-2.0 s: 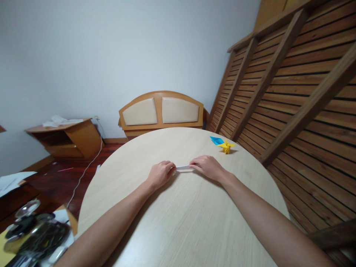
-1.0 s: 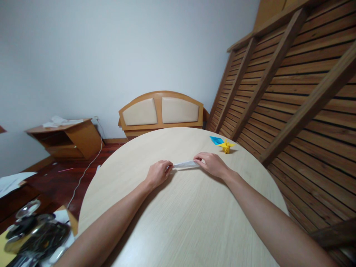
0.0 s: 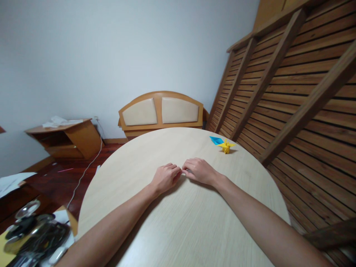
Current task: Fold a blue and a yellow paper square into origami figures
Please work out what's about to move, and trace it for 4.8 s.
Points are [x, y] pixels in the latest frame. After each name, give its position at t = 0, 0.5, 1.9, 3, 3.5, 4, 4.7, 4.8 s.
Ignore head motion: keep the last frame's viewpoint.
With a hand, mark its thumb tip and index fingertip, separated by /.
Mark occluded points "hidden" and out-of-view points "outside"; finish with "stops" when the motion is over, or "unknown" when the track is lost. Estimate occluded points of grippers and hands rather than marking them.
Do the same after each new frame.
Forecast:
white paper (folded airplane / sheet): [183, 172] [185, 170] [186, 165] [189, 167] [187, 166] [193, 156] [214, 150] [214, 150]
left hand: [180, 173]/[179, 176] [176, 172]/[177, 174] [168, 168]/[171, 169] [162, 163]/[164, 164] [160, 163]/[163, 163] [163, 164]/[163, 159] [164, 166]/[166, 163] [164, 166]/[166, 163]
right hand: [184, 171]/[184, 172] [192, 167]/[191, 168] [197, 161]/[196, 163] [206, 165]/[199, 163] [203, 167]/[199, 164] [208, 157]/[207, 160] [221, 155]/[222, 154] [221, 155]/[223, 153]

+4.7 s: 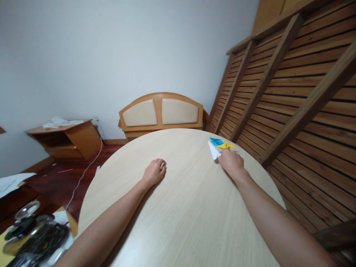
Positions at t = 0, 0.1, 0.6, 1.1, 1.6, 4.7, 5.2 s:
white paper (folded airplane / sheet): [214, 151] [214, 151] [211, 147] [215, 152] [215, 152] [181, 168] [180, 171]
left hand: [165, 166]/[166, 164] [165, 166]/[166, 164] [172, 172]/[173, 167] [177, 179]/[178, 167] unknown
right hand: [221, 156]/[222, 155] [221, 156]/[223, 154] [210, 157]/[210, 154] [184, 177]/[183, 163] [184, 178]/[183, 163] [180, 188]/[181, 187] [188, 189]/[182, 194]

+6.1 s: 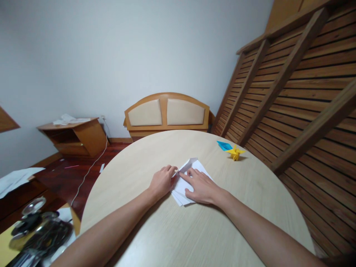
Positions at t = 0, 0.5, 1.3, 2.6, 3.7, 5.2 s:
white paper (folded airplane / sheet): [189, 179] [186, 180] [190, 175] [203, 200] [203, 201] [186, 193]
yellow origami paper figure: [235, 153] [235, 153] [235, 153] [235, 153] [235, 153] [186, 172]
left hand: [174, 177]/[177, 171] [171, 170]/[174, 165] [174, 178]/[173, 168] [184, 172]/[180, 178] [177, 177]/[175, 176] [187, 174]/[183, 175]
right hand: [185, 190]/[179, 174] [183, 194]/[181, 176] [188, 184]/[187, 173] [201, 162]/[203, 164] [202, 168]/[204, 173] [193, 170]/[194, 167]

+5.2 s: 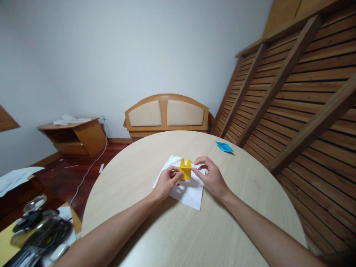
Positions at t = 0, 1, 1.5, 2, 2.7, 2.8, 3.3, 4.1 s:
yellow origami paper figure: [185, 170] [186, 167] [189, 172] [193, 179] [189, 175] [189, 175] [190, 176] [186, 171]
left hand: [186, 172]/[182, 173] [187, 175]/[185, 175] [186, 177]/[186, 177] [188, 180]/[188, 182] [184, 177]/[185, 179] [184, 177]/[185, 179] [185, 178]/[186, 180] [179, 171]/[180, 172]
right hand: [192, 168]/[193, 166] [185, 177]/[190, 169] [188, 173]/[188, 167] [190, 171]/[190, 170] [193, 172]/[192, 171] [193, 172]/[193, 172] [194, 174]/[194, 173] [186, 177]/[185, 175]

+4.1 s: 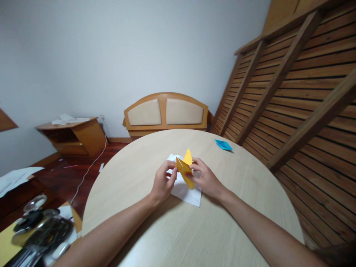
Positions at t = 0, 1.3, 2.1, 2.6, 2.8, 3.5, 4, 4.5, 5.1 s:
left hand: [178, 169]/[179, 169] [180, 165]/[177, 169] [179, 164]/[175, 168] [177, 163]/[175, 168] [178, 163]/[175, 168] [186, 170]/[185, 168] stops
right hand: [185, 174]/[184, 173] [186, 174]/[187, 171] [192, 166]/[189, 162] [186, 172]/[186, 166] [192, 165]/[190, 165] [191, 163]/[189, 163] [192, 173]/[186, 163] [189, 177]/[186, 165] [190, 166]/[187, 169]

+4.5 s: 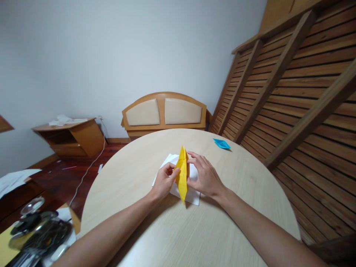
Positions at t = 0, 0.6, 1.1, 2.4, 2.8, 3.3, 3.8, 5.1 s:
yellow origami paper figure: [182, 173] [183, 172] [184, 169] [193, 165] [194, 169] [191, 166] [185, 159] [185, 161]
left hand: [182, 168]/[179, 172] [182, 168]/[180, 170] [179, 168]/[181, 169] [177, 170]/[178, 156] [177, 170]/[182, 160] [174, 160]/[175, 161] [175, 162]/[178, 159] [177, 169]/[178, 163]
right hand: [188, 176]/[185, 165] [188, 166]/[185, 168] [187, 169]/[189, 173] [203, 164]/[197, 155] [204, 161]/[198, 156] [200, 152]/[197, 154] unknown

